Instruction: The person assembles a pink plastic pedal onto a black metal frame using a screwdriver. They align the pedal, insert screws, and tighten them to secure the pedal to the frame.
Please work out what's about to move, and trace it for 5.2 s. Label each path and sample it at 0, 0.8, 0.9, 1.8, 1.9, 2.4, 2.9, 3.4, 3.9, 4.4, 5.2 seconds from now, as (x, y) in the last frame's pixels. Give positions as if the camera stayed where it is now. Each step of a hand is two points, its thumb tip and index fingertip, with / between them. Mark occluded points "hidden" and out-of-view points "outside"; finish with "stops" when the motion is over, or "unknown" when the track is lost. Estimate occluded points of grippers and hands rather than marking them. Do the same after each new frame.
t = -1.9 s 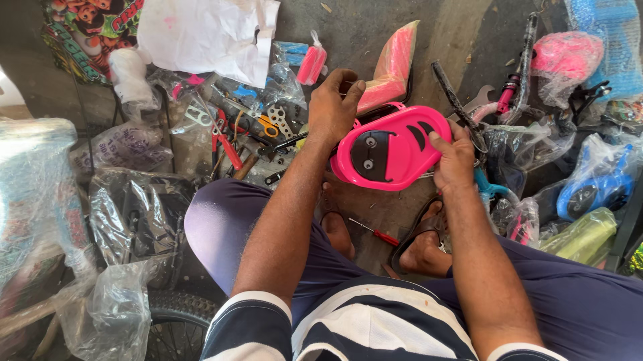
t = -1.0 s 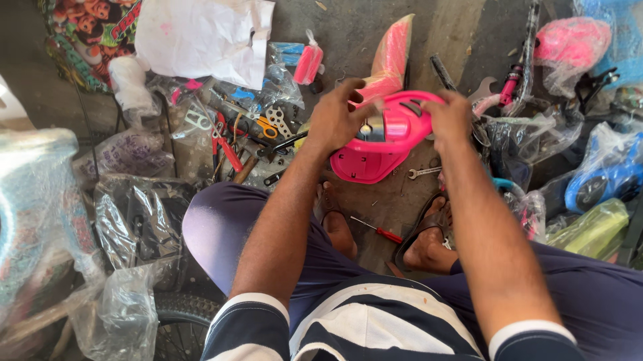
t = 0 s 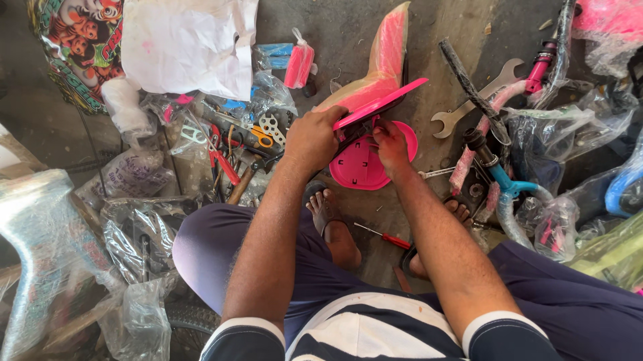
pink oval plastic guard with cartoon face: (380, 103) (385, 144) (391, 143) (372, 250) (386, 266) (379, 262) (398, 234) (413, 199) (404, 154) (407, 165) (407, 158)
black metal carrier frame with wrapped padded seat: (362, 97) (359, 102) (364, 101) (364, 82) (317, 104) (283, 191) (276, 190) (280, 192) (279, 186) (278, 178) (274, 182)
left hand: (334, 130)/(345, 109) (374, 143)/(361, 119) (388, 129)/(378, 106) (352, 205)/(365, 193) (342, 224)/(357, 210) (332, 222)/(346, 195) (353, 212)/(347, 186) (360, 188)/(345, 177) (351, 179)/(343, 177) (346, 189)/(342, 179) (348, 174)/(341, 171)
right hand: (376, 130)/(374, 121) (392, 117)/(386, 112) (392, 121)/(387, 116) (388, 169)/(379, 155) (373, 180)/(371, 171) (363, 186)/(354, 182) (361, 184)/(365, 167) (391, 150)/(394, 143) (373, 214)/(367, 206) (360, 202)/(362, 202) (369, 238)/(363, 232)

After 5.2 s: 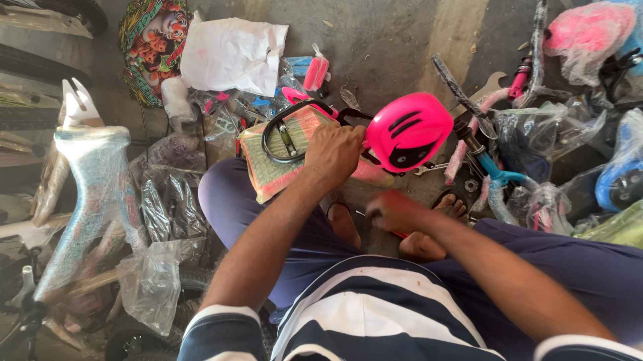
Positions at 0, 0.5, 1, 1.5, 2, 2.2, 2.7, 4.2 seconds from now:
pink oval plastic guard with cartoon face: (409, 131) (409, 125) (409, 128) (406, 129) (409, 130) (411, 134) (405, 146) (412, 178)
black metal carrier frame with wrapped padded seat: (296, 147) (298, 144) (302, 143) (300, 144) (303, 144) (305, 143) (304, 141) (317, 163)
left hand: (358, 145)/(353, 143) (364, 145)/(357, 146) (363, 151)/(360, 151) (361, 155)/(360, 153) (366, 158)/(362, 155) (372, 161)/(363, 155) (366, 160)/(364, 158) (359, 182)/(364, 164)
right hand: (377, 223)/(371, 218) (378, 158)/(376, 151) (376, 158)/(376, 155) (375, 157)/(384, 158) (375, 158)/(390, 155) (375, 159)/(392, 156) (397, 147)/(416, 135) (455, 157)/(455, 164)

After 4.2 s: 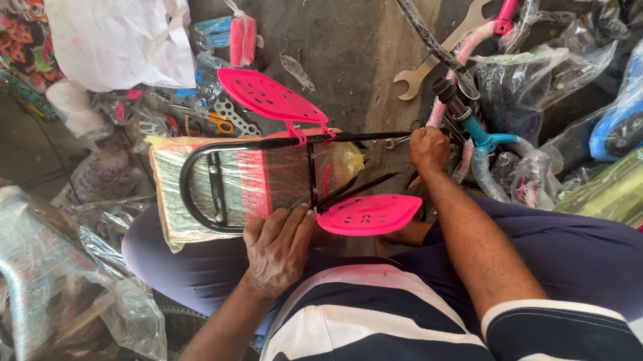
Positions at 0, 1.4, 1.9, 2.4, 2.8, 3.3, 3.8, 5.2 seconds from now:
pink oval plastic guard with cartoon face: (368, 215) (363, 227) (365, 233) (365, 235) (366, 233) (367, 233) (364, 238) (367, 247)
black metal carrier frame with wrapped padded seat: (263, 183) (256, 176) (258, 170) (257, 173) (259, 172) (258, 172) (256, 178) (266, 175)
left hand: (307, 230)/(309, 208) (312, 240)/(314, 218) (315, 241)/(314, 226) (314, 243)/(315, 227) (317, 240)/(316, 226) (318, 241)/(319, 226) (318, 242)/(319, 225) (324, 247)/(323, 233)
right hand: (422, 128)/(423, 134) (391, 166)/(385, 164) (332, 208)/(326, 202) (332, 210)/(323, 203) (336, 211)/(325, 203) (326, 208)/(328, 202) (335, 184)/(328, 185) (321, 187)/(325, 180)

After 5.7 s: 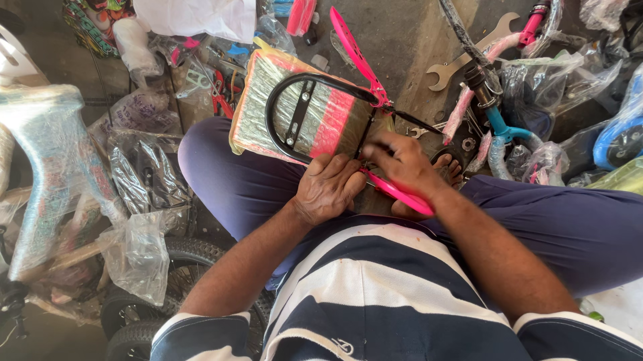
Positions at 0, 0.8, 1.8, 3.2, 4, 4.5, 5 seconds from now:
pink oval plastic guard with cartoon face: (399, 194) (402, 192) (383, 49) (296, 227) (304, 222) (296, 226) (297, 228)
black metal carrier frame with wrapped padded seat: (313, 116) (312, 117) (216, 86) (223, 130) (220, 125) (218, 122) (220, 128)
left hand: (357, 199)/(359, 177) (356, 190)/(361, 175) (305, 87)/(289, 65) (259, 163)/(221, 111) (264, 158)/(225, 124) (260, 151)/(252, 113) (268, 155)/(259, 99)
right hand: (364, 151)/(365, 146) (365, 169)/(364, 162) (536, 141)/(558, 124) (309, 150)/(293, 92) (310, 164)/(308, 66) (300, 179)/(290, 72) (310, 148)/(284, 82)

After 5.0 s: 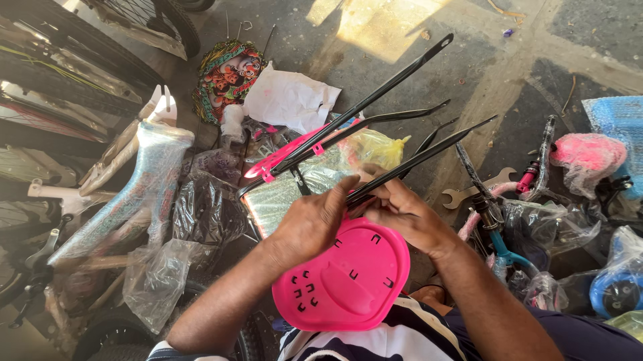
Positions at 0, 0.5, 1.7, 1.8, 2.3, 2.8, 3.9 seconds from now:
pink oval plastic guard with cartoon face: (344, 275) (348, 280) (345, 284) (342, 284) (342, 278) (333, 179) (361, 270)
black metal carrier frame with wrapped padded seat: (313, 185) (317, 191) (328, 188) (328, 185) (333, 173) (330, 240) (320, 198)
left hand: (338, 213)/(352, 173) (349, 224)/(369, 181) (359, 235)/(373, 212) (357, 229)/(372, 209) (352, 199)/(358, 189) (330, 190)/(335, 161) (350, 238)/(361, 204)
right hand: (371, 216)/(364, 169) (369, 209)/(355, 187) (396, 231)/(384, 211) (397, 231)/(383, 220) (383, 238)/(374, 225) (393, 201)/(403, 165) (374, 222)/(373, 205)

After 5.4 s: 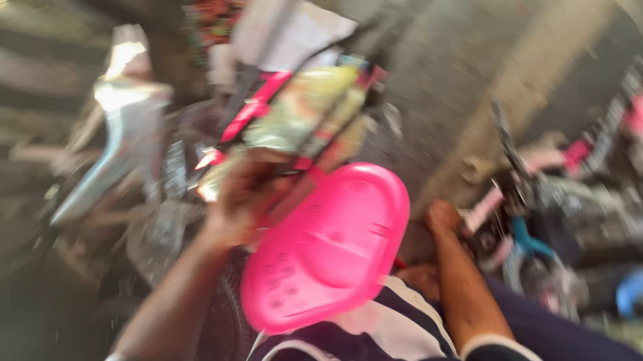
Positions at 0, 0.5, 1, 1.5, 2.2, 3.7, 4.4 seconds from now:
pink oval plastic guard with cartoon face: (327, 248) (311, 244) (299, 253) (291, 257) (283, 267) (288, 241) (297, 259)
black metal carrier frame with wrapped padded seat: (291, 130) (245, 141) (245, 148) (243, 150) (252, 153) (262, 160) (278, 158)
left hand: (287, 181)/(287, 162) (277, 181)/(279, 159) (275, 183)/(280, 166) (272, 185)/(278, 167) (277, 189)/(285, 168) (275, 216)/(295, 165) (291, 214)/(303, 186)
right hand: (431, 205)/(433, 208) (368, 179)/(357, 178) (324, 217)/(314, 211) (312, 226)/(306, 214) (299, 194)/(300, 189) (315, 210)/(323, 194) (315, 230)/(321, 211)

